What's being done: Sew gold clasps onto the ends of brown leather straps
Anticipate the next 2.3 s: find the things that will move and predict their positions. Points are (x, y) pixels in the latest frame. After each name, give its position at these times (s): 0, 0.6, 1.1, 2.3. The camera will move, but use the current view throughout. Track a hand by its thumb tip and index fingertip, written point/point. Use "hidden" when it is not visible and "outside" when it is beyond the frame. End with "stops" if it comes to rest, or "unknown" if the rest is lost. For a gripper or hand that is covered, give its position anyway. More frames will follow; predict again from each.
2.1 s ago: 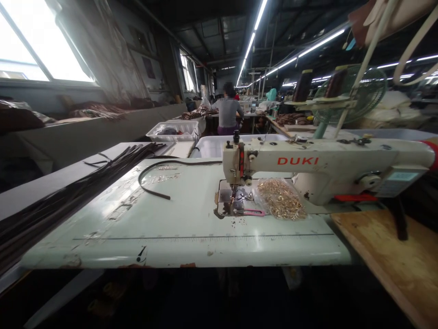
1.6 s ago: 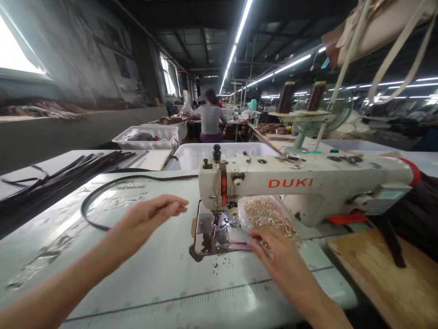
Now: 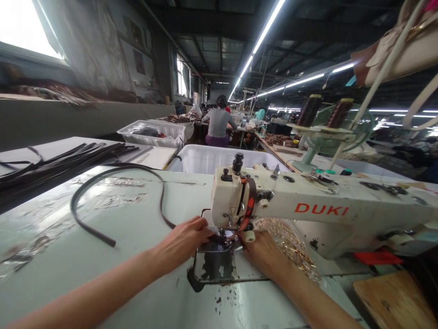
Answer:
long dark brown leather strap: (123, 167) (129, 167) (130, 167) (142, 236)
left hand: (211, 238)/(218, 237) (215, 239)/(218, 237) (214, 238)/(216, 235) (219, 265)/(225, 250)
right hand: (246, 242)/(237, 238) (245, 242)/(243, 246) (246, 240)/(240, 243) (231, 241)/(233, 235)

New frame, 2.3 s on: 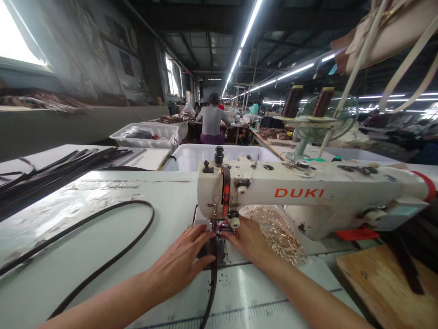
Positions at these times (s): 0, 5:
long dark brown leather strap: (140, 236) (135, 219)
left hand: (210, 252)/(216, 239) (205, 233)/(214, 236)

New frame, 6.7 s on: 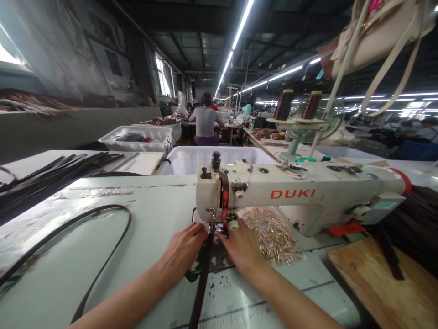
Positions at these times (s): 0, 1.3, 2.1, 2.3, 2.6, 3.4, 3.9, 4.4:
long dark brown leather strap: (113, 251) (116, 251) (112, 270) (111, 272) (113, 272) (134, 284) (222, 292) (222, 292)
pink-handled thread snips: (222, 232) (226, 231) (225, 230) (231, 240) stops
left hand: (205, 236)/(211, 241) (202, 282)/(212, 244) (219, 294)/(223, 251) (214, 296)/(223, 252) (220, 296)/(224, 254) (219, 295)/(221, 256) stops
right hand: (219, 232)/(223, 226) (223, 231)/(224, 226) (223, 230)/(223, 224) (228, 239)/(227, 234) (231, 239)/(226, 238) stops

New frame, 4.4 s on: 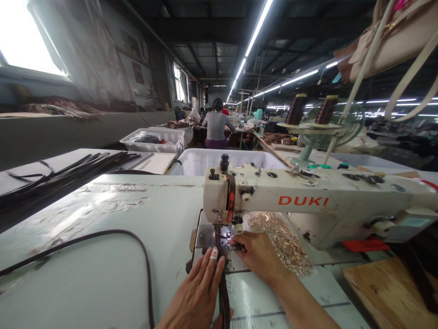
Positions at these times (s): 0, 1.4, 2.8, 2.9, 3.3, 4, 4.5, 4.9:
left hand: (219, 301)/(225, 262) (214, 302)/(226, 260) (211, 306)/(225, 262) stops

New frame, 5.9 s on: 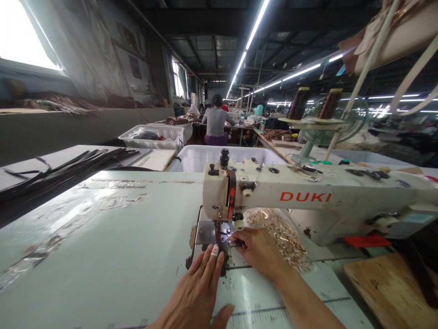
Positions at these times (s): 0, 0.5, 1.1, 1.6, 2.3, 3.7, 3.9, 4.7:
long dark brown leather strap: (220, 241) (218, 236) (218, 234) (217, 234) (215, 229) hidden hidden (198, 218)
pink-handled thread snips: (237, 244) (237, 244) (237, 245) (236, 246) (231, 251) (233, 249) stops
left hand: (224, 302)/(227, 254) (217, 301)/(222, 255) (201, 322)/(214, 291) (210, 238)/(216, 237) (218, 233)/(219, 226) unknown
right hand: (235, 240)/(230, 240) (236, 241)/(230, 240) (239, 242)/(231, 241) (234, 245)/(228, 243) (232, 250)/(228, 250) (237, 248)/(228, 246) (236, 248)/(228, 246) (232, 247)/(227, 246)

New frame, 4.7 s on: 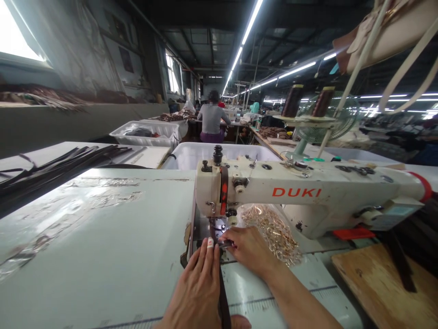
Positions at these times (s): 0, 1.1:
left hand: (237, 321)/(223, 245) (208, 291)/(217, 275)

